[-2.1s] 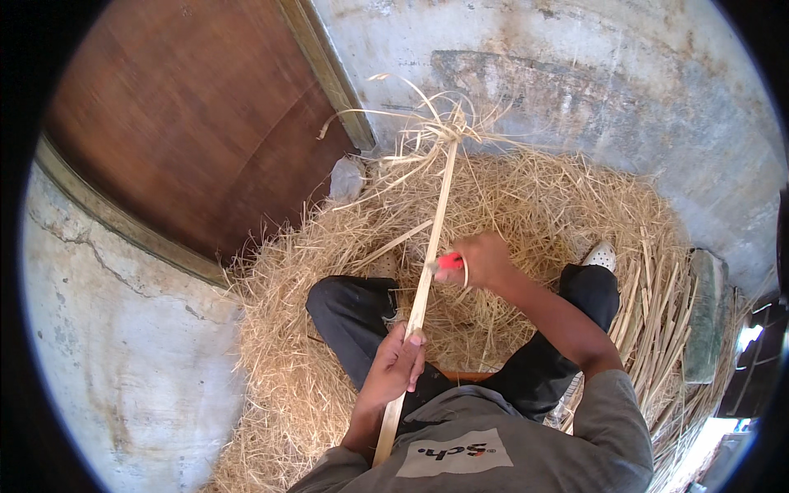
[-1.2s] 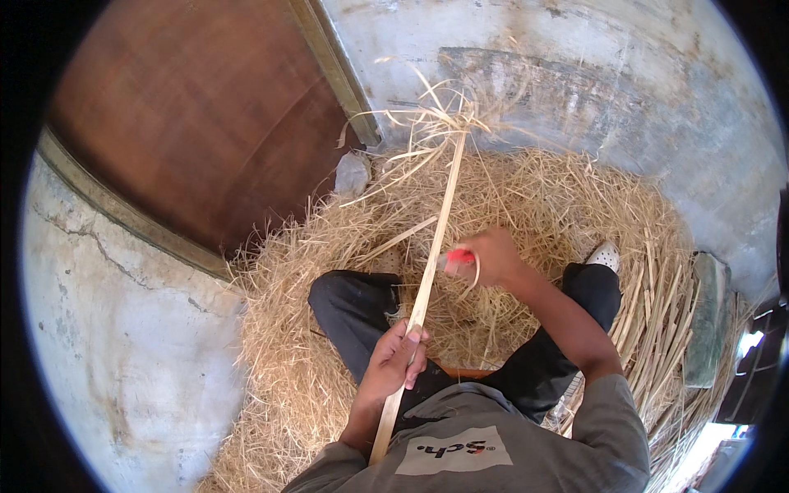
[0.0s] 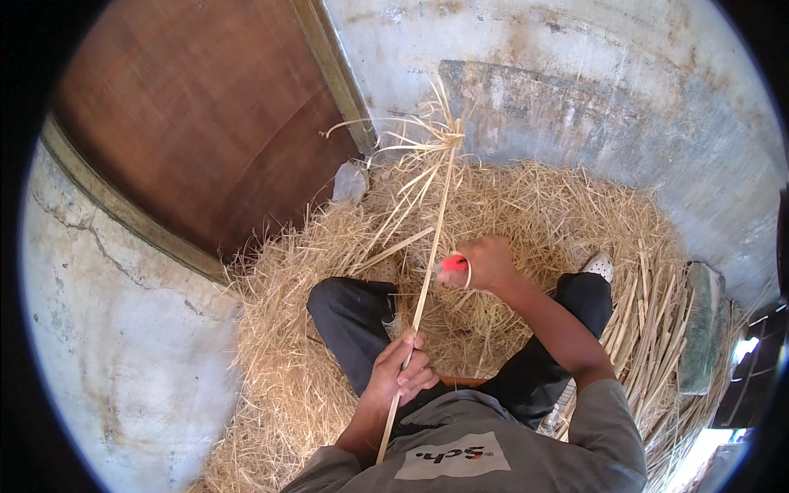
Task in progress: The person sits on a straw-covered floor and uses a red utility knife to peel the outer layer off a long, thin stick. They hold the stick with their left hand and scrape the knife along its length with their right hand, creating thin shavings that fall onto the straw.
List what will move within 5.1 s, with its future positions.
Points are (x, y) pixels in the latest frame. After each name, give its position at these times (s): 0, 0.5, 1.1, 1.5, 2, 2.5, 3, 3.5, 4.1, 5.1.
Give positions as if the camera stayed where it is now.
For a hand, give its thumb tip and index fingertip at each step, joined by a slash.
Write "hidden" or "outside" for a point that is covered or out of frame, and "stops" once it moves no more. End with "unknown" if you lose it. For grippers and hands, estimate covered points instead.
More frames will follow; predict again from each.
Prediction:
long thin bamboo strip: (422, 299) (426, 304) (440, 303) (416, 295) (422, 306) (427, 308) (439, 313) (429, 312) (422, 313) (434, 311)
red utility knife: (455, 263) (453, 259) (503, 191) (454, 267) (451, 267) (451, 267) (478, 206) (476, 233) (444, 287) (462, 233)
left hand: (408, 335)/(419, 347) (410, 343)/(423, 356) (433, 349)/(441, 351) (406, 326)/(411, 302) (426, 344)/(419, 314) (427, 352)/(421, 319) (435, 365)/(432, 332) (422, 351)/(421, 321) (421, 350)/(418, 318) (435, 364)/(429, 328)
right hand: (439, 266)/(465, 256) (439, 268)/(464, 254) (502, 165)/(500, 199) (442, 270)/(466, 274) (435, 285)/(464, 269) (436, 287)/(464, 267) (465, 218)/(486, 216) (458, 236)/(477, 242) (434, 291)/(461, 277) (452, 240)/(474, 235)

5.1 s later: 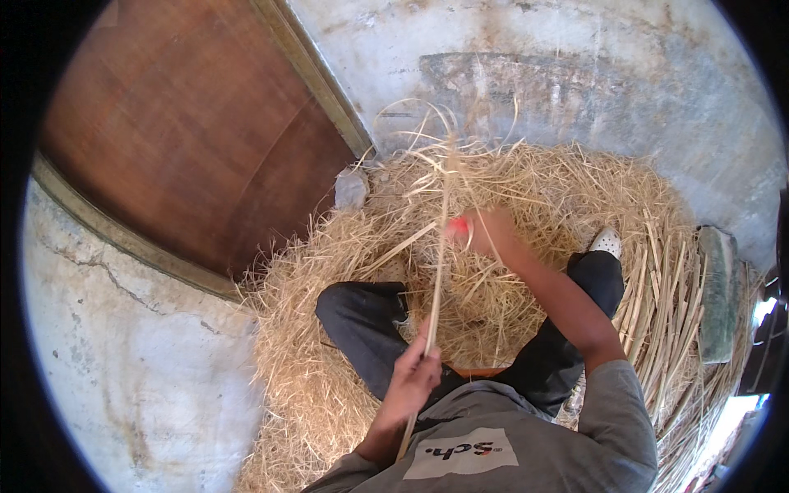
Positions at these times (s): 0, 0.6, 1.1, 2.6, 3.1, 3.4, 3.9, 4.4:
red utility knife: (460, 224) (479, 215) (453, 269) (461, 241) (475, 203) (489, 179) (454, 256) (466, 238)
left hand: (442, 358)/(434, 322) (419, 352)/(418, 318) (424, 351)/(425, 314) (427, 354)/(430, 315) (434, 367)/(436, 328) (433, 366)/(437, 329) (411, 352)/(421, 317) (418, 358)/(429, 330)
right hand: (450, 232)/(473, 225) (460, 225)/(489, 225) (439, 280)/(468, 262) (443, 257)/(467, 242) (460, 203)/(488, 212) (472, 175)/(500, 195) (435, 280)/(466, 263) (449, 249)/(478, 241)

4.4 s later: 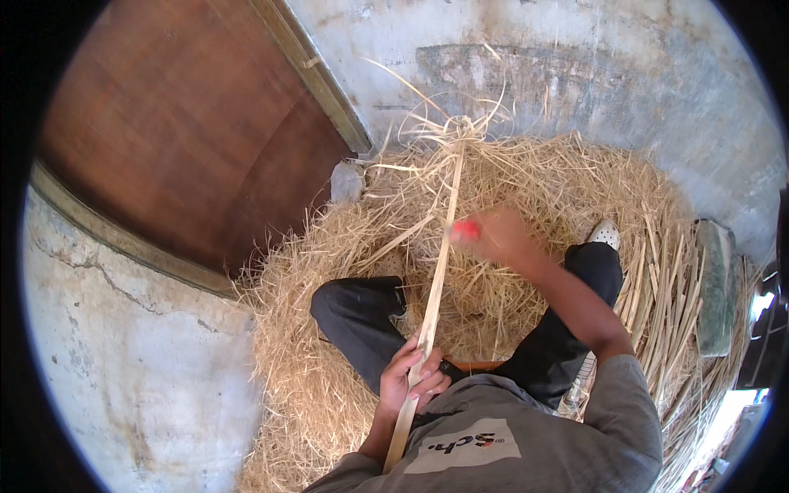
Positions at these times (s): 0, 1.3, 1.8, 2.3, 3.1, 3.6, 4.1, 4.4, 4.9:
long thin bamboo strip: (434, 303) (429, 306) (425, 298) (430, 300) (424, 304) (434, 307) (432, 309) (451, 314) (436, 311)
red utility knife: (466, 229) (487, 183) (455, 247) (455, 245) (452, 263) (467, 218) (453, 263) (489, 198) (464, 234)
left hand: (419, 352)/(430, 323) (413, 357)/(424, 322) (418, 350)/(423, 311) (424, 357)/(426, 318) (422, 350)/(420, 313) (438, 359)/(429, 321) (436, 366)/(424, 322) stops
right hand: (448, 240)/(478, 232) (470, 190)/(494, 201) (437, 265)/(469, 251) (441, 250)/(466, 241) (438, 270)/(468, 253) (446, 237)/(468, 231) (440, 265)/(468, 252) (456, 220)/(483, 223) (450, 230)/(476, 225)

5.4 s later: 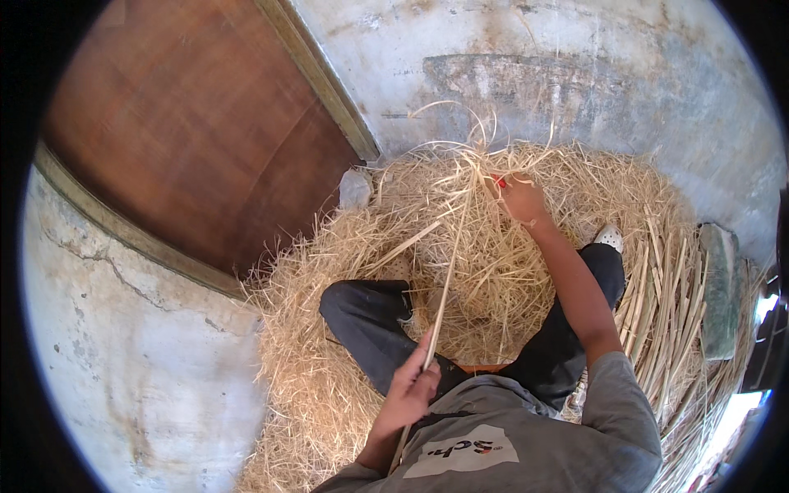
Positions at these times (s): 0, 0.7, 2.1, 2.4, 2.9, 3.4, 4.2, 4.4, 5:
long thin bamboo strip: (441, 313) (428, 304) (430, 297) (434, 302) (446, 302) (425, 291) (431, 304) (427, 303) (447, 314)
red utility knife: (499, 181) (453, 301) (462, 251) (469, 230) (503, 158) (464, 242) (462, 237) (455, 243) (497, 181)
left hand: (437, 374)/(431, 329) (416, 333)/(432, 319) (427, 338)/(439, 332) (429, 339)/(440, 334) (437, 346)/(451, 340) (421, 322)/(433, 319) (427, 342)/(437, 333) (427, 341)/(436, 330) (437, 355)/(447, 349)
right hand: (481, 183)/(501, 189) (443, 315)/(468, 292) (447, 261)/(475, 243) (454, 244)/(480, 227) (483, 164)/(498, 169) (449, 252)/(478, 243) (445, 240)/(470, 237) (442, 253)/(468, 238) (468, 190)/(479, 192)

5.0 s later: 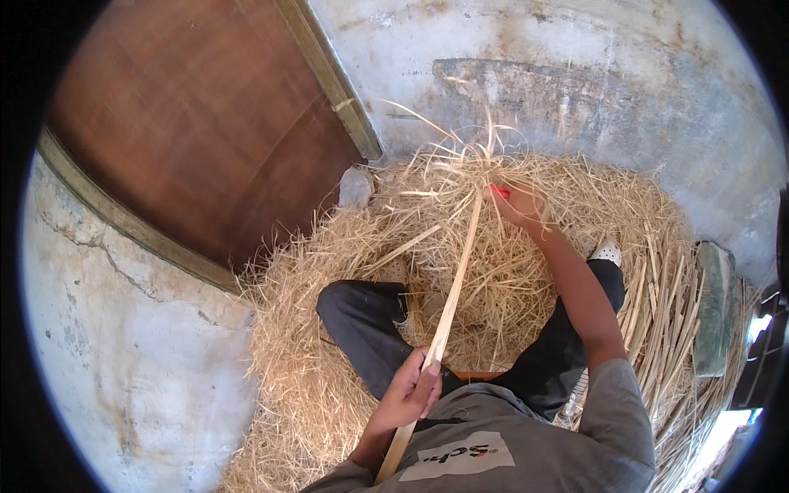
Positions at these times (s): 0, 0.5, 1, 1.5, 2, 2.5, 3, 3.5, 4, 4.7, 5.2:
long thin bamboo strip: (445, 323) (425, 313) (433, 311) (445, 320) (432, 316) (431, 308) (444, 321) (443, 319) (432, 312) (432, 313) (441, 313)
red utility knife: (501, 191) (473, 243) (463, 260) (503, 187) (488, 220) (472, 244) (494, 206) (498, 205) (465, 255) (461, 258) (474, 226)
left hand: (433, 363)/(444, 357) (417, 347)/(429, 330) (420, 346)/(435, 321) (428, 357)/(444, 334) (425, 352)/(430, 324) (425, 349)/(429, 321) (433, 363)/(439, 336) (435, 360)/(440, 332) (426, 356)/(426, 325) (431, 361)/(427, 327) (438, 365)/(430, 328)
right hand: (471, 199)/(482, 200) (456, 251)/(481, 248) (450, 273)/(478, 256) (485, 190)/(506, 194) (474, 217)/(489, 241) (454, 264)/(484, 243) (471, 216)/(491, 215) (479, 207)/(498, 214) (450, 261)/(474, 249) (453, 248)/(466, 246) (455, 243)/(473, 243)

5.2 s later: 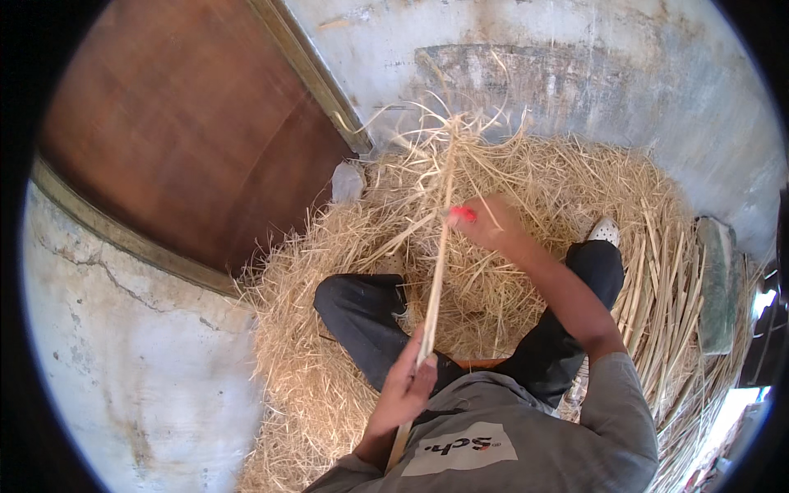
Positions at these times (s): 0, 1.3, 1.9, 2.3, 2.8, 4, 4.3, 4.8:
red utility knife: (462, 214) (473, 188) (460, 235) (457, 230) (475, 202) (448, 251) (452, 243) (451, 240)
left hand: (432, 357)/(422, 321) (433, 365)/(428, 329) (429, 359)/(422, 318) (438, 365)/(429, 323) (437, 371)/(430, 326) (415, 365)/(417, 317) stops
right hand: (443, 233)/(463, 231) (460, 195)/(478, 190) (443, 251)/(466, 241) (447, 227)/(470, 226) (451, 218)/(473, 217) (434, 269)/(460, 251) (439, 248)/(462, 239) (433, 260)/(460, 247)

